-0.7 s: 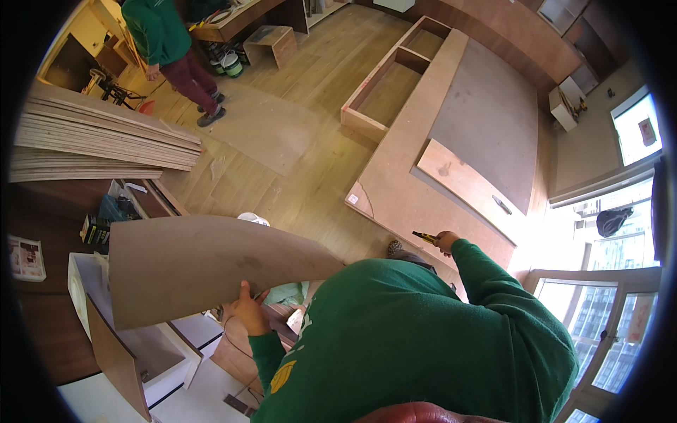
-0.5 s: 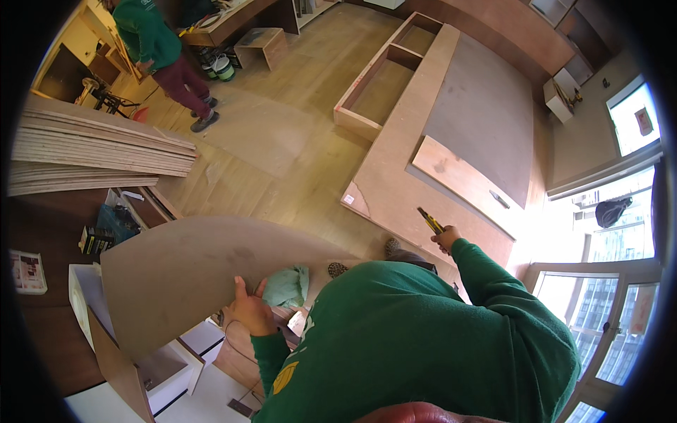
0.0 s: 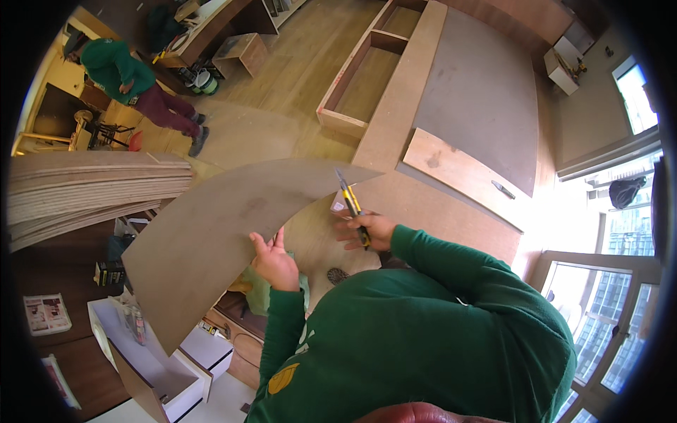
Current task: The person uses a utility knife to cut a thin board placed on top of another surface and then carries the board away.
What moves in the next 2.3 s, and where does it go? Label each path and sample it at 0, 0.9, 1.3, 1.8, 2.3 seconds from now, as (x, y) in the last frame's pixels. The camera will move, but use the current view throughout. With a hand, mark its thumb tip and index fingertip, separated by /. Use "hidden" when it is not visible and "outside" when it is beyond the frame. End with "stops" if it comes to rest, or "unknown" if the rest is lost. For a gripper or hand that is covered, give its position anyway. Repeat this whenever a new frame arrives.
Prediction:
thin brown board: (222, 227) (338, 154) (360, 159) (331, 153) (306, 86)
yellow and black utility knife: (353, 206) (402, 133) (416, 130) (396, 118) (386, 38)
left hand: (250, 235)/(263, 228) (286, 254)/(315, 241) (237, 227)/(271, 217) (265, 193)/(271, 190) (275, 123)/(280, 118)
right hand: (350, 222)/(340, 214) (394, 144)/(392, 143) (413, 142)/(414, 144) (394, 131)/(394, 127) (377, 44)/(379, 45)

